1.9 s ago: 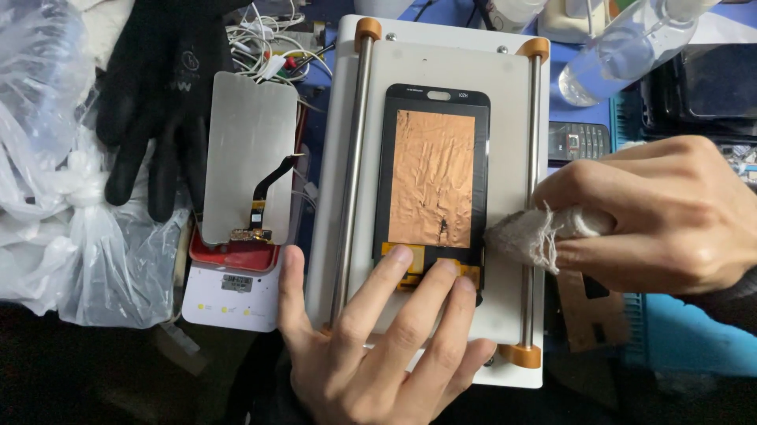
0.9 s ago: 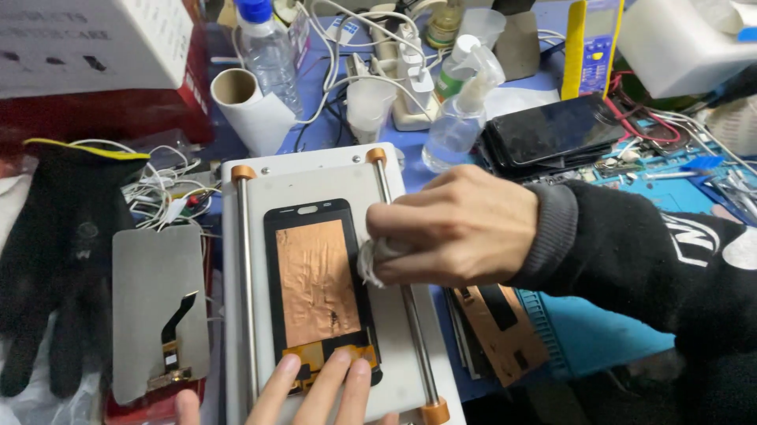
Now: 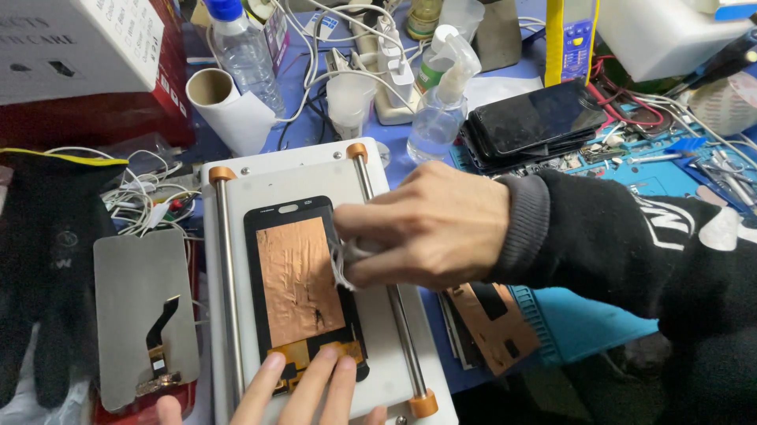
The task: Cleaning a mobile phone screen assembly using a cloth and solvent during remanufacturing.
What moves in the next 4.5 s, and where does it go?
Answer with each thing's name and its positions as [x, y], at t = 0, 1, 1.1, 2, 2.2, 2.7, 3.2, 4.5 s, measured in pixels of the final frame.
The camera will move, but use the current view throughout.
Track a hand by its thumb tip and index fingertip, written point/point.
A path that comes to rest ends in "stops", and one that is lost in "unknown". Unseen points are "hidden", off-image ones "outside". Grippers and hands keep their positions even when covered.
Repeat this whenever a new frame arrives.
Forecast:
white cleaning cloth: [345, 260] [352, 161] [349, 163] [327, 180] [344, 175] [340, 179] [347, 155] [296, 183]
left hand: [385, 418]/[355, 362] [363, 404]/[335, 359] [359, 400]/[333, 358] [354, 400]/[330, 354] [350, 400]/[331, 353] [349, 398]/[331, 358] [347, 402]/[330, 356] [327, 394]/[319, 353]
right hand: [363, 250]/[361, 259] [377, 157]/[355, 164] [388, 162]/[361, 175] [371, 174]/[356, 182] [384, 168]/[355, 183] [378, 164]/[357, 183] [361, 141]/[359, 161] [328, 162]/[313, 188]

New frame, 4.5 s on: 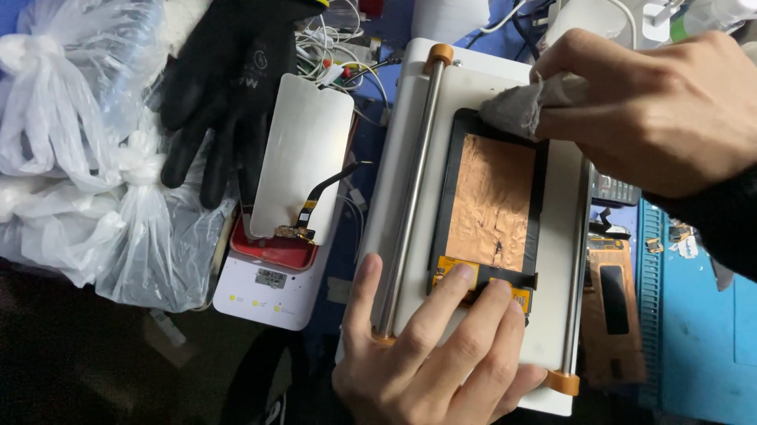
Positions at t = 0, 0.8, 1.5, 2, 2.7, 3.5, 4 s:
white cleaning cloth: [516, 110] [489, 111] [482, 109] [506, 110] [605, 118] [599, 127] hidden
left hand: [547, 361]/[525, 309] [547, 363]/[521, 308] [546, 373]/[523, 313] [551, 369]/[527, 314] [552, 371]/[523, 313] [553, 376]/[529, 318] [427, 347]/[399, 311]
right hand: [574, 101]/[534, 123] [554, 102]/[514, 117] [539, 106]/[508, 120] [567, 102]/[523, 117] [629, 121]/[614, 135] [638, 118]/[604, 139] unknown

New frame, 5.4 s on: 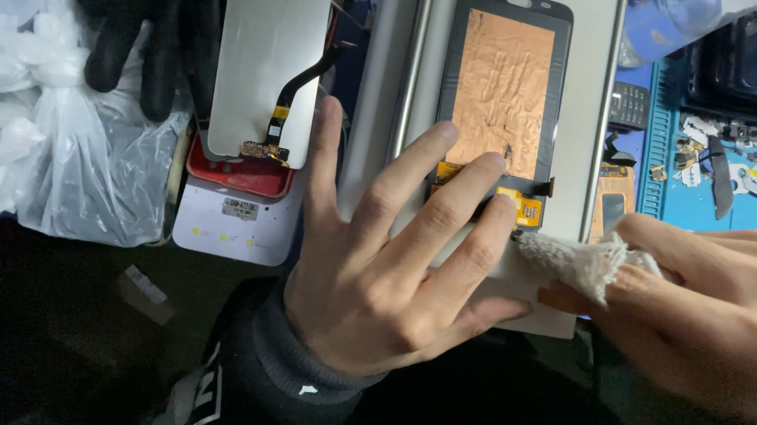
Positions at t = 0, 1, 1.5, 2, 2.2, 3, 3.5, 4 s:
white cleaning cloth: [576, 262] [554, 263] [618, 267] [576, 269] [578, 268] [574, 264] [589, 257] [630, 296]
left hand: [540, 301]/[507, 206] [540, 310]/[507, 198] [539, 319]/[509, 201] [534, 316]/[507, 203] [536, 315]/[511, 202] [539, 314]/[516, 193] [533, 310]/[501, 262] [537, 305]/[506, 247]
right hand: [568, 299]/[563, 273] [561, 306]/[538, 279] [611, 301]/[593, 284] [600, 296]/[593, 286] [597, 298]/[587, 293] [588, 285]/[572, 269] [600, 279]/[579, 267] [604, 322]/[579, 295]

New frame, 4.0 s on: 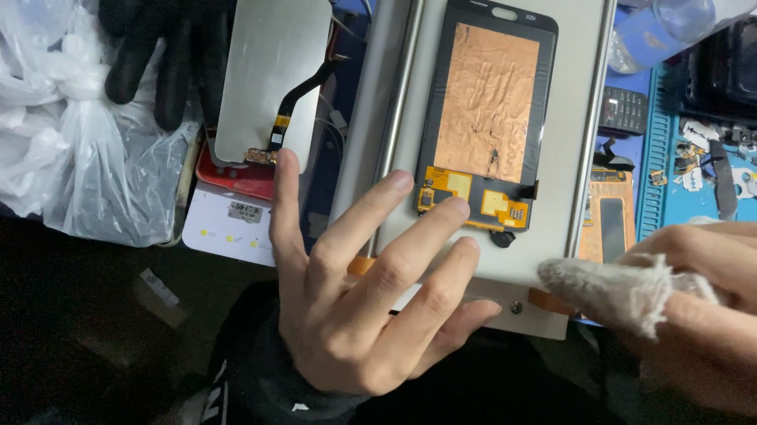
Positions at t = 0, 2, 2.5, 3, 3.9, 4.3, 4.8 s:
white cleaning cloth: [612, 290] outside stops
black curved tweezers: [0, 0] outside outside [723, 347] [507, 274] [506, 277] [482, 303]
small dark flat fragment: [502, 238] [502, 238] [502, 238] [502, 238] [502, 238] [474, 219] [454, 240]
right hand: [587, 317]/[560, 290] outside unknown

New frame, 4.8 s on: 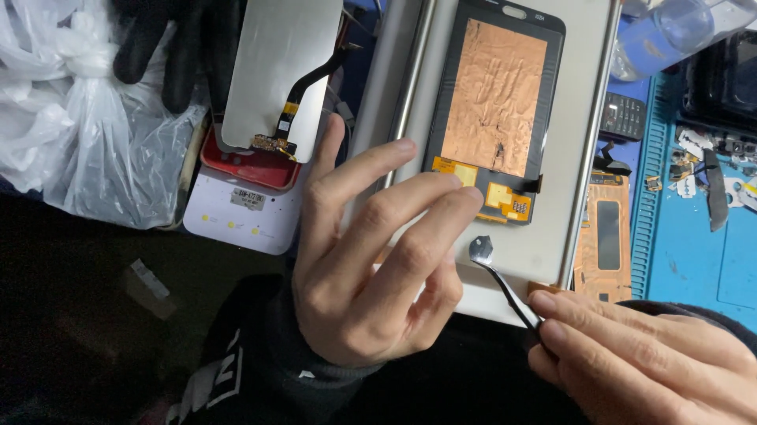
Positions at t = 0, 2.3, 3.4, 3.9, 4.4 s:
black curved tweezers: [523, 309] outside outside outside outside
small dark flat fragment: [481, 249] outside hidden hidden hidden
right hand: [544, 349]/[552, 323] outside outside unknown

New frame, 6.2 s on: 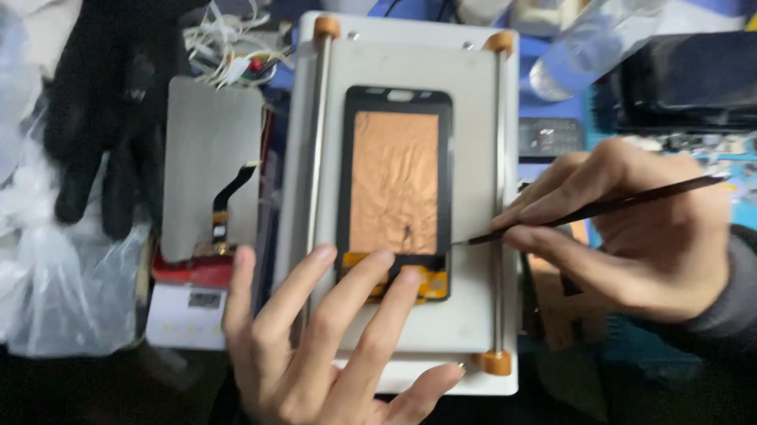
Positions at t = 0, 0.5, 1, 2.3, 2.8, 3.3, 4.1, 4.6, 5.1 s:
black curved tweezers: [597, 208] [626, 232] [628, 199] [616, 117] [619, 117] [608, 82] [558, 76] [499, 62] [492, 62]
left hand: [460, 366]/[417, 280] [380, 304]/[406, 280] unknown
right hand: [521, 249]/[548, 231] [572, 259]/[597, 253] [566, 237]/[593, 227] [535, 169]/[570, 143] [541, 160]/[572, 139] [542, 124]/[582, 94] [512, 116]/[532, 85] [457, 112]/[474, 94] [447, 109]/[464, 95]

